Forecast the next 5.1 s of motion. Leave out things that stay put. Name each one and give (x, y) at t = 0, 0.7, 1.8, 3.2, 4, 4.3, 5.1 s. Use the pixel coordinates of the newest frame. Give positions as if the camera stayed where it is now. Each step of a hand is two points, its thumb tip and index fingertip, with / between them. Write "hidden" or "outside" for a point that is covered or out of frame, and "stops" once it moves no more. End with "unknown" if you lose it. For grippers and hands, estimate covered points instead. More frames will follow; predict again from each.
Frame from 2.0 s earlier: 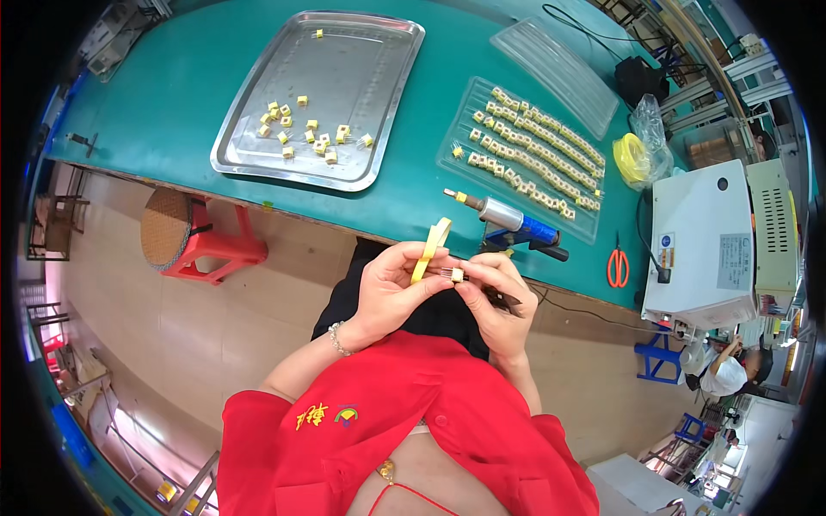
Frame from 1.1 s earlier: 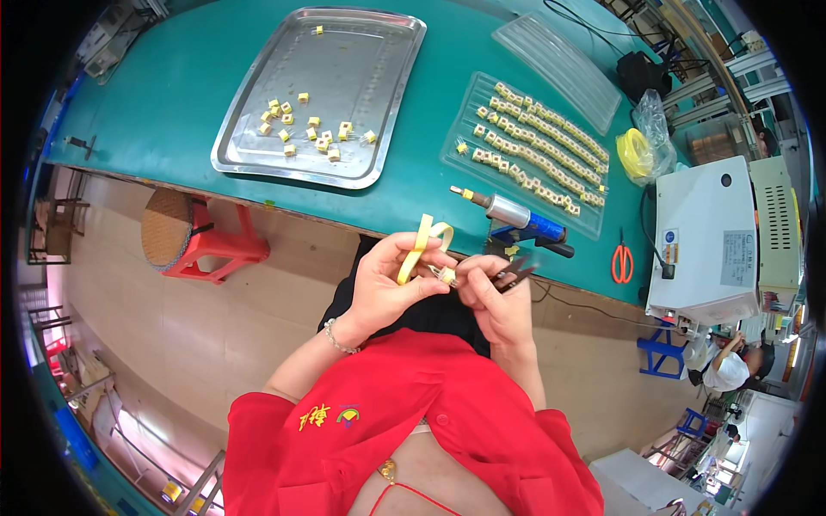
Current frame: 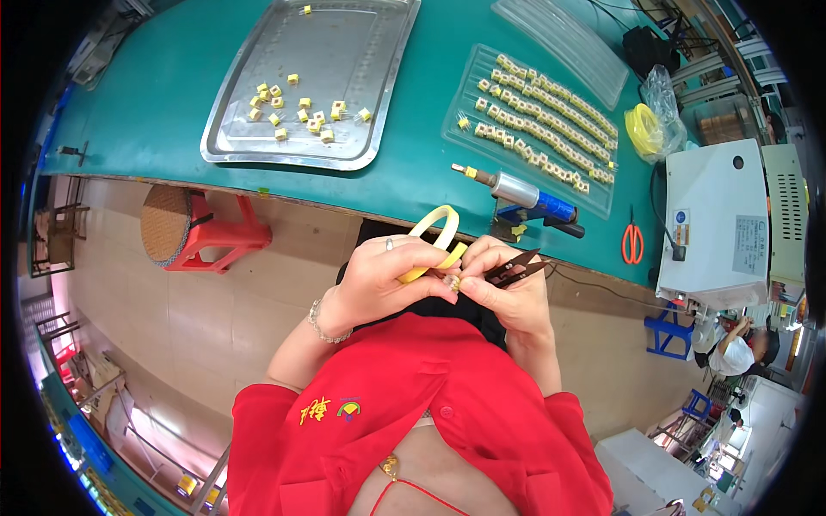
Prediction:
left hand: (452, 294)/(448, 261) (445, 277)/(445, 245) (451, 287)/(443, 264) (442, 283)/(448, 258) stops
right hand: (462, 287)/(464, 281) (468, 277)/(466, 271) (465, 274)/(465, 267) (466, 283)/(467, 266) (470, 274)/(468, 256) (469, 276)/(467, 260) (460, 279)/(462, 263)

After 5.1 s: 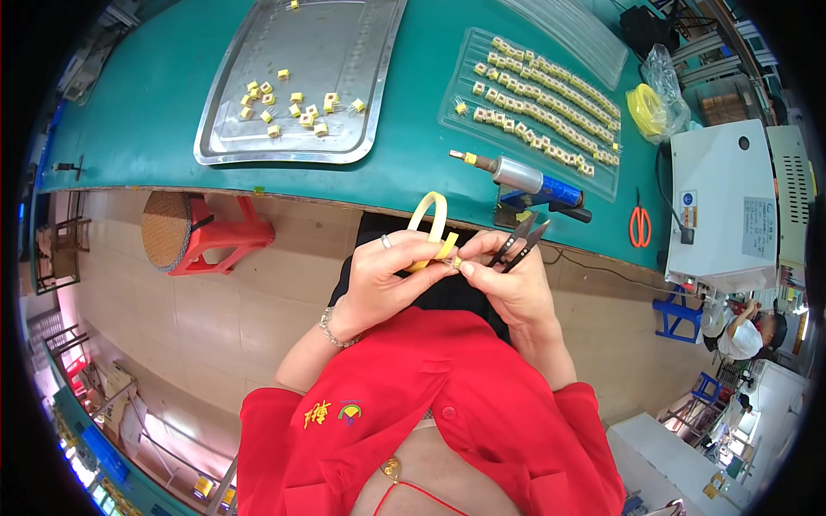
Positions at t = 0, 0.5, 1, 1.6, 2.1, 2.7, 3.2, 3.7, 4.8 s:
yellow tape roll: (431, 231) (425, 219) (398, 146) (415, 141) (425, 146) (410, 214) (452, 249) (456, 237) (451, 229)
black thread snips: (519, 243) (532, 238) (533, 244) (533, 241) (529, 237) (537, 251) (509, 242) (547, 170) (503, 109)
small yellow pinned bobbin: (457, 262) (442, 241) (419, 154) (446, 152) (461, 158) (459, 155) (459, 155) (459, 155) (464, 164)
left hand: (449, 270)/(448, 251) (436, 253)/(433, 227) (416, 170)/(405, 149) (431, 168)/(428, 148) (440, 173)/(436, 154) (397, 234)/(416, 218) (436, 277)/(458, 259) (446, 261)/(458, 215) (440, 244)/(456, 210)
right hand: (464, 270)/(466, 253) (475, 253)/(471, 228) (483, 252)/(478, 240) (489, 247)/(484, 236) (488, 245)/(482, 234) (490, 257)/(487, 250) (465, 253)/(463, 250) (498, 161)/(504, 160) (469, 146)/(476, 149)

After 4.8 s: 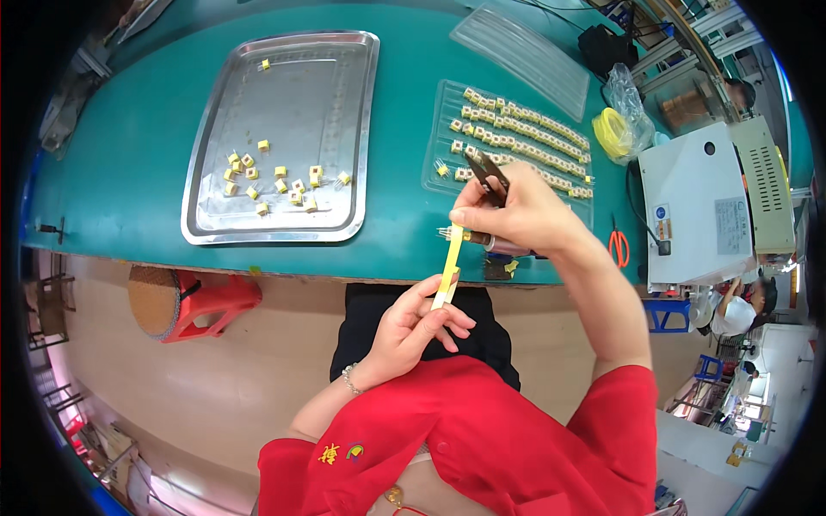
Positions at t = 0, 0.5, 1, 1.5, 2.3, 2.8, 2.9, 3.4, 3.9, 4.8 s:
yellow tape roll: (445, 289) (436, 285) (435, 271) (434, 267) (440, 266) (435, 265) (439, 273) stops
black thread snips: (488, 177) (491, 179) (590, 287) (633, 253) (576, 268) (572, 243) (535, 235) (506, 236) (500, 199) (495, 200)
small yellow pinned bobbin: (456, 233) (450, 236) (441, 219) (439, 236) (438, 222) (452, 230) (452, 230) (457, 235) stops
black crank handle of blue winder: hidden hidden (554, 283) (598, 236) (548, 258) hidden hidden hidden hidden hidden
left hand: (440, 309)/(450, 274) (436, 311)/(445, 277) (432, 297)/(441, 262) (435, 290)/(425, 248) (436, 282)/(439, 252) (437, 252)/(420, 198) (444, 247)/(439, 202) (452, 245)/(453, 226) stops
right hand: (460, 217)/(466, 218) (468, 210)/(469, 211) (564, 277)/(552, 277) (603, 234)/(605, 224) (551, 257)/(552, 250) (534, 234)/(538, 219) (497, 235)/(495, 216) (477, 231)/(474, 217) (473, 237)/(479, 230) (472, 238)/(485, 233)

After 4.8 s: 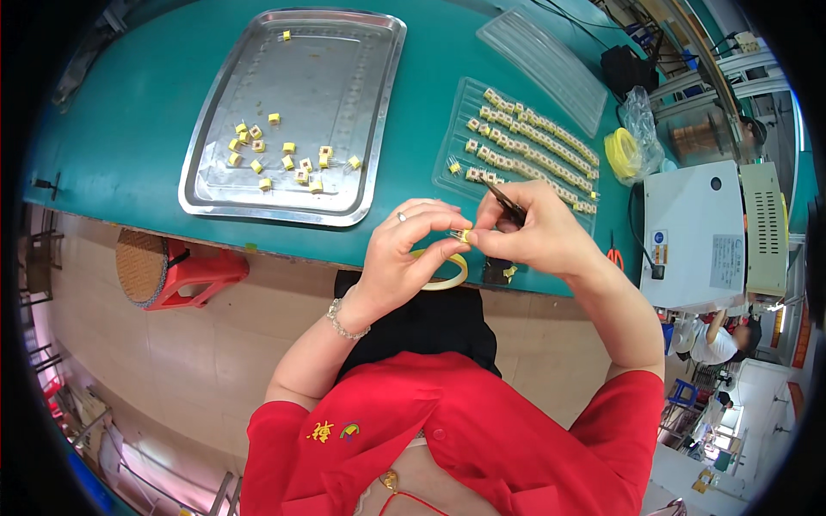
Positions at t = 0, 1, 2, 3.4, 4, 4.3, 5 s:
yellow tape roll: (439, 270) (432, 271) (429, 268) (435, 256) (443, 263) (445, 284) (449, 254)
black thread snips: (506, 206) (577, 307) (618, 320) (581, 260) (582, 245) (628, 259) (578, 313)
small yellow pinned bobbin: (465, 236) (449, 215) (454, 229) (437, 231) (438, 216) (452, 218) (444, 225)
black crank handle of blue winder: hidden (548, 288) (581, 297) (554, 253) (553, 222) (595, 217) (546, 292)
left hand: (455, 244)/(460, 228) (433, 298)/(429, 255) (433, 293)/(424, 250) (438, 272)/(430, 233) (444, 284)/(442, 248) (445, 297)/(451, 264) (444, 253)/(447, 228)
right hand: (478, 240)/(492, 237) (564, 292)/(559, 284) (595, 299)/(594, 288) (562, 247)/(554, 246) (565, 230)/(567, 221) (606, 232)/(612, 216) (557, 295)/(559, 285)

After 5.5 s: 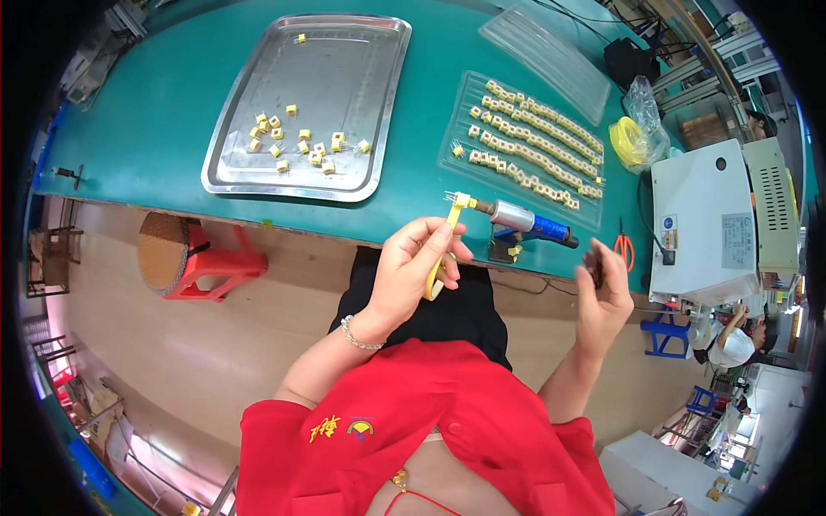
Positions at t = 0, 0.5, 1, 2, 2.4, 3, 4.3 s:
yellow tape roll: (436, 273) (439, 281) (409, 191) (267, 161) (276, 189) (381, 256) (423, 275)
black thread snips: (594, 267) (485, 216) (536, 229) (564, 288) (604, 266) (583, 214) (522, 285)
small yellow pinned bobbin: (573, 205) (573, 205) (573, 205) (573, 205) (573, 205) (573, 204) (457, 305)
left hand: (444, 227)/(461, 229) (444, 226)/(466, 235) (448, 216)/(420, 165) (288, 164)/(269, 138) (301, 187)/(281, 160) (398, 266)/(392, 238) (446, 307)/(438, 263)
right hand: (579, 269)/(595, 243) (501, 226)/(495, 199) (525, 241)/(535, 208) (551, 268)/(554, 259) (598, 247)/(595, 238) (567, 212)/(575, 199) (477, 306)/(468, 284)

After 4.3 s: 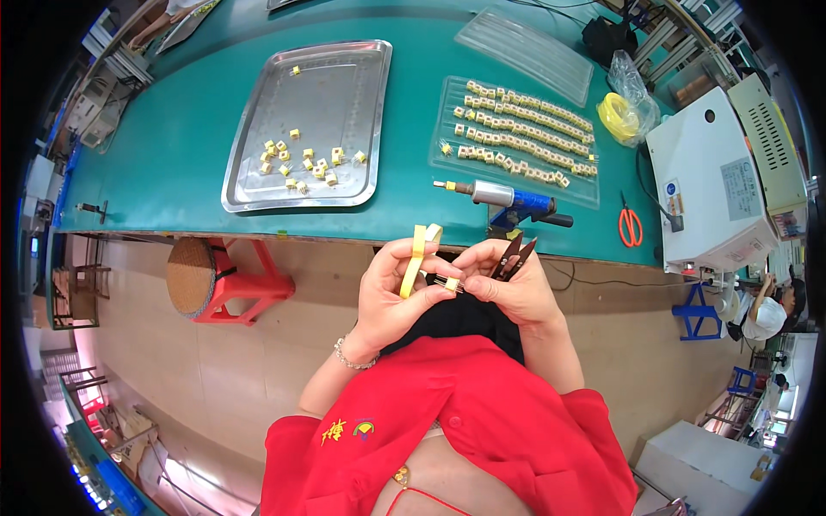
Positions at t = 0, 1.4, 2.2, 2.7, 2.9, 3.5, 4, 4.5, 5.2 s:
left hand: (443, 289)/(430, 247) (452, 286)/(443, 269) (449, 288)/(434, 250) (452, 289)/(445, 262) (453, 285)/(450, 267) (456, 286)/(450, 267) (452, 285)/(447, 259) (452, 292)/(435, 252) (447, 288)/(432, 242)

